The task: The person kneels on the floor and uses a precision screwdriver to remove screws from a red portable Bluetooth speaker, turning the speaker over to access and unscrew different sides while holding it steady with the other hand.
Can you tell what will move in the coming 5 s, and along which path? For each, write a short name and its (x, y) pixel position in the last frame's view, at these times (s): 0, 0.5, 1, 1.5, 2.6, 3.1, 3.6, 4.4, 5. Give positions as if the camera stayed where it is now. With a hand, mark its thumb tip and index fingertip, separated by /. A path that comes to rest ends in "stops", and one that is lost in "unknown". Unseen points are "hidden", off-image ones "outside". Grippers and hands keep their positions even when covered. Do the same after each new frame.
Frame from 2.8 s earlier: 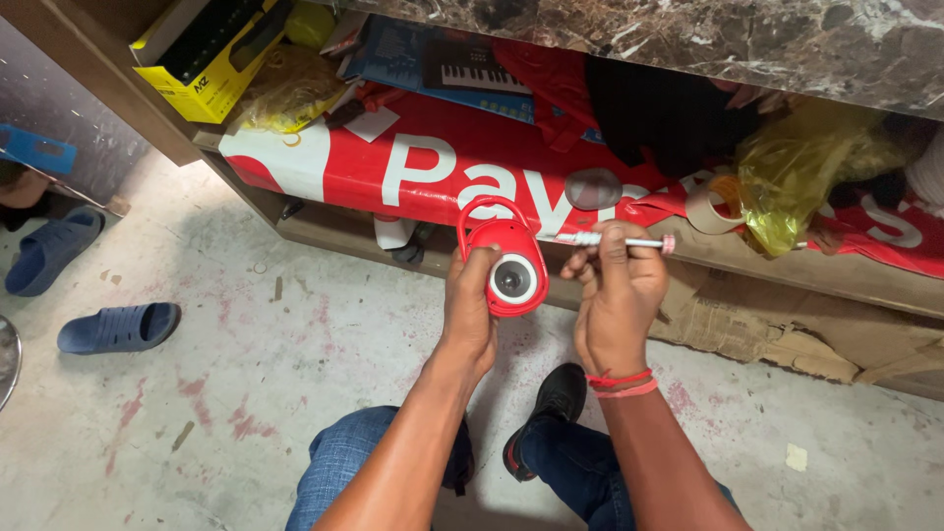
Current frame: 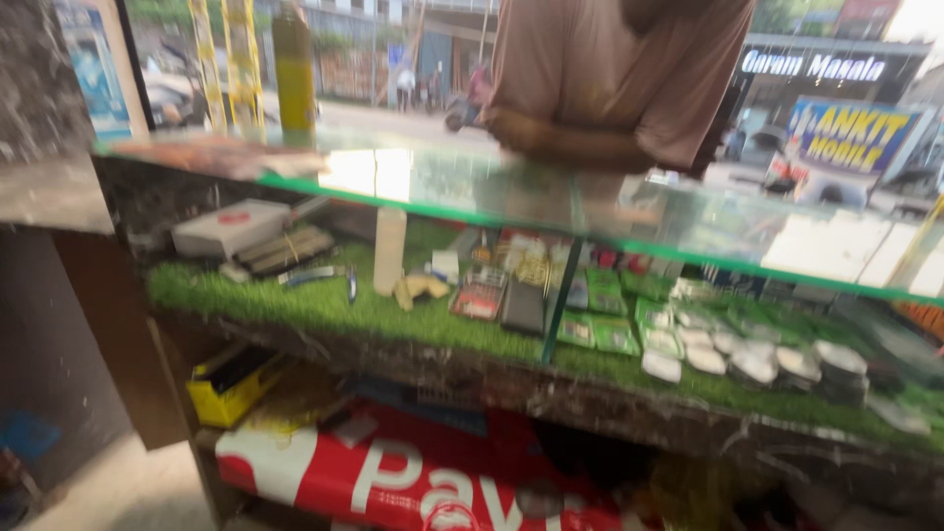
right hand: (545, 499)/(579, 483) outside/(606, 526) outside outside outside outside outside outside outside

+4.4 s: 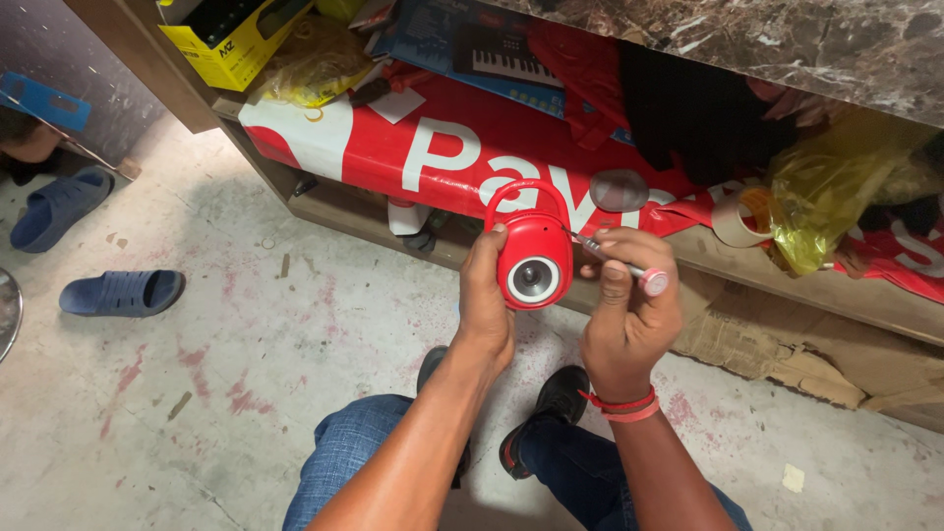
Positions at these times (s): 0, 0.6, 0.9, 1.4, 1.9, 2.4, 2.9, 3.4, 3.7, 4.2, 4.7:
red portable Bluetooth speaker: (533, 257) (515, 251) (514, 250) (514, 250) (518, 253) (516, 251) (528, 257) (548, 265) (556, 269) stops
silver precision screwdriver with pink cap: (614, 258) (587, 251) (583, 252) (594, 245) (595, 244) (593, 242) (602, 240) (624, 244) (635, 246) (639, 239) (614, 244)
left hand: (494, 225)/(521, 222) (478, 226)/(502, 216) (484, 226)/(500, 215) (482, 226)/(499, 220) (488, 231)/(498, 216) (490, 227)/(503, 213) (506, 231)/(517, 218) (518, 237)/(541, 225) (526, 236)/(550, 221) stops
right hand: (609, 258)/(606, 245) (573, 256)/(597, 249) (568, 260)/(589, 250) (585, 253)/(599, 241) (596, 251)/(604, 243) (592, 246)/(601, 240) (598, 252)/(652, 222) (613, 254)/(671, 237) (605, 250)/(691, 228) (613, 247)/(688, 233) (600, 248)/(636, 242)

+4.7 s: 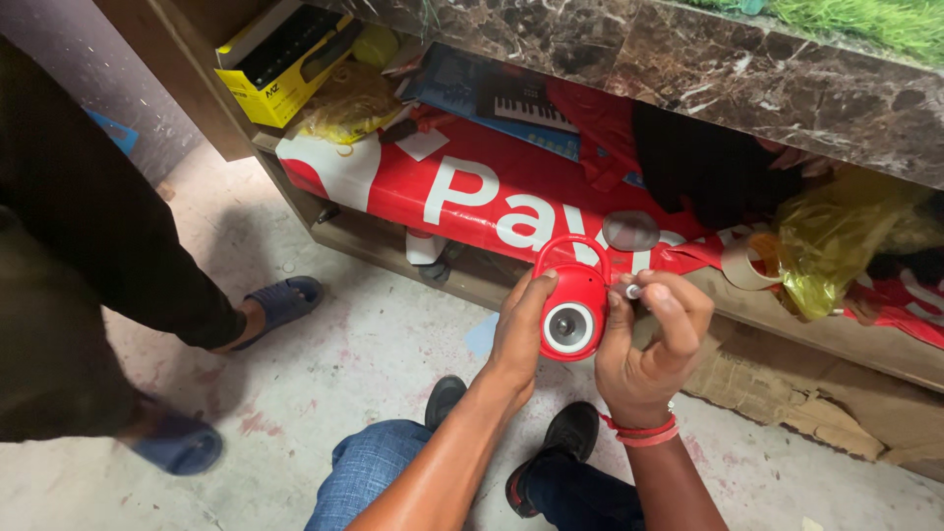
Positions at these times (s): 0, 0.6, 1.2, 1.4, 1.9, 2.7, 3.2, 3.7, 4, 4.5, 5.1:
red portable Bluetooth speaker: (572, 307) (570, 307) (567, 307) (566, 307) (568, 305) (565, 298) (557, 297) (549, 295) (546, 293) (560, 300) (570, 306)
silver precision screwdriver with pink cap: (631, 291) (620, 290) (627, 281) (630, 280) (644, 273) (654, 271) (631, 279) (626, 287) (618, 293) (629, 283) (638, 278)
left hand: (548, 274)/(569, 259) (548, 276)/(568, 265) (545, 274)/(569, 262) (545, 275)/(569, 262) (541, 273)/(564, 264) (526, 273)/(573, 269) (520, 265)/(571, 266) (505, 254)/(571, 256) (494, 255)/(565, 256) (535, 266)/(579, 265) (560, 280)/(585, 263)
right hand: (617, 293)/(654, 290) (614, 293)/(641, 288) (610, 290)/(650, 272) (612, 289)/(654, 272) (622, 287)/(689, 260) (645, 272)/(702, 239) (626, 280)/(680, 232) (595, 296)/(674, 229) (573, 313)/(665, 231) (602, 297)/(683, 232) (611, 289)/(690, 231)

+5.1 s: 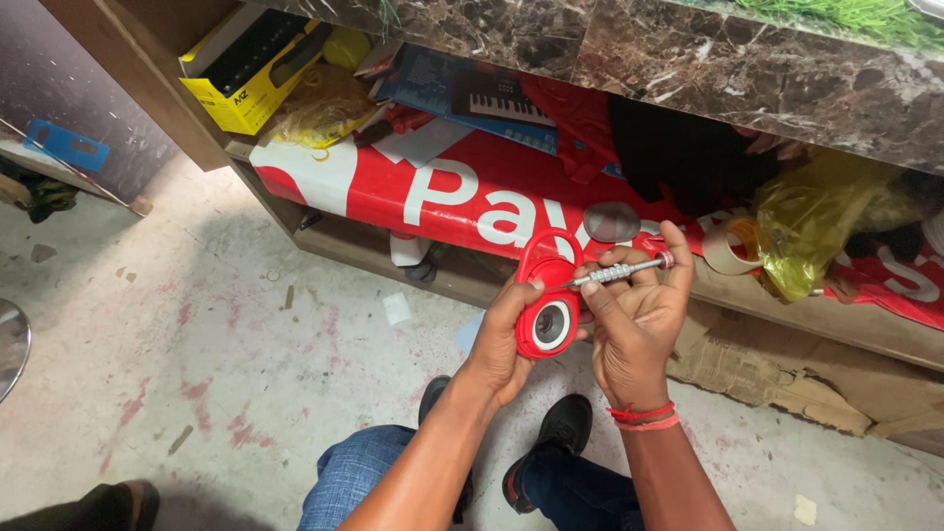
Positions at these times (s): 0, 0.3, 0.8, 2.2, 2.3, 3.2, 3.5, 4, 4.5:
left hand: (537, 279)/(562, 261) (537, 281)/(562, 259) (540, 283)/(567, 262) (530, 270)/(573, 282) (533, 271)/(576, 282) (528, 275)/(566, 284) (526, 276)/(559, 276) (519, 278)/(552, 266) (522, 275)/(563, 272)
right hand: (588, 286)/(663, 224) (588, 287)/(664, 224) (592, 289)/(675, 227) (610, 274)/(676, 254) (611, 275)/(678, 258) (591, 273)/(678, 227) (591, 271)/(680, 232) (585, 276)/(685, 234) (597, 272)/(697, 234)

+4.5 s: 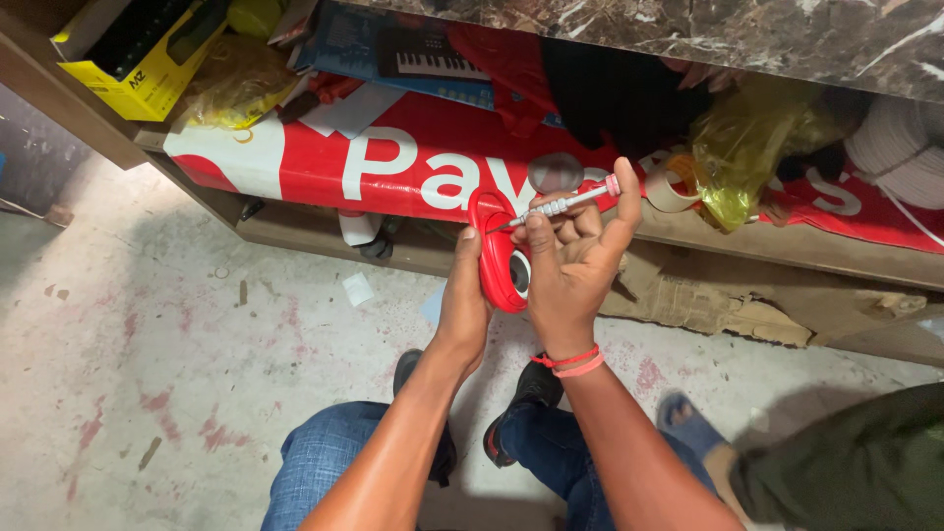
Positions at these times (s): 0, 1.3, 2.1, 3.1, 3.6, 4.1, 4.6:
red portable Bluetooth speaker: (503, 263) (511, 264) (465, 251) (442, 244) (444, 251) (438, 248) (396, 243)
silver precision screwdriver with pink cap: (561, 205) (561, 208) (494, 203) (468, 195) (466, 201) (456, 198) (390, 186)
left hand: (464, 232)/(506, 224) (472, 231)/(510, 219) (421, 228)/(468, 209) (394, 229)/(423, 211) (395, 231)/(439, 219) (383, 231)/(426, 211) (341, 232)/(379, 206)
right hand: (532, 217)/(623, 164) (545, 217)/(617, 170) (481, 239)/(548, 160) (459, 207)/(516, 150) (457, 217)/(514, 158) (456, 215)/(499, 156) (396, 201)/(417, 129)

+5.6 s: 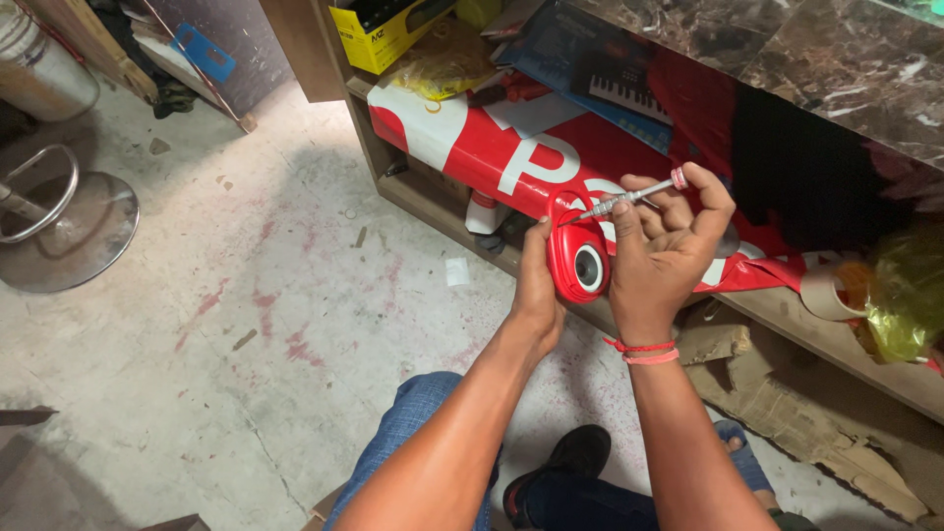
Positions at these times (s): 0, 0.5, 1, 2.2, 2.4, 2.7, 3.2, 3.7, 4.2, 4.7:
silver precision screwdriver with pink cap: (624, 199) (611, 203) (628, 196) (620, 206) (618, 204) (609, 206) (663, 192) (738, 177) (726, 182) (682, 191)
left hand: (539, 220)/(580, 216) (542, 219)/(584, 221) (546, 220)/(584, 217) (546, 224)/(590, 227) (541, 224)/(585, 224) (538, 224)/(584, 221) (538, 222)/(594, 222) (527, 220)/(600, 211) (525, 220)/(598, 210) (520, 220)/(586, 205)
right hand: (622, 204)/(682, 173) (603, 211)/(659, 179) (616, 204)/(678, 174) (602, 216)/(668, 189) (603, 218)/(662, 186) (591, 219)/(650, 188) (643, 199)/(730, 175) (712, 189)/(832, 164) (702, 193)/(814, 164) (653, 197)/(746, 178)

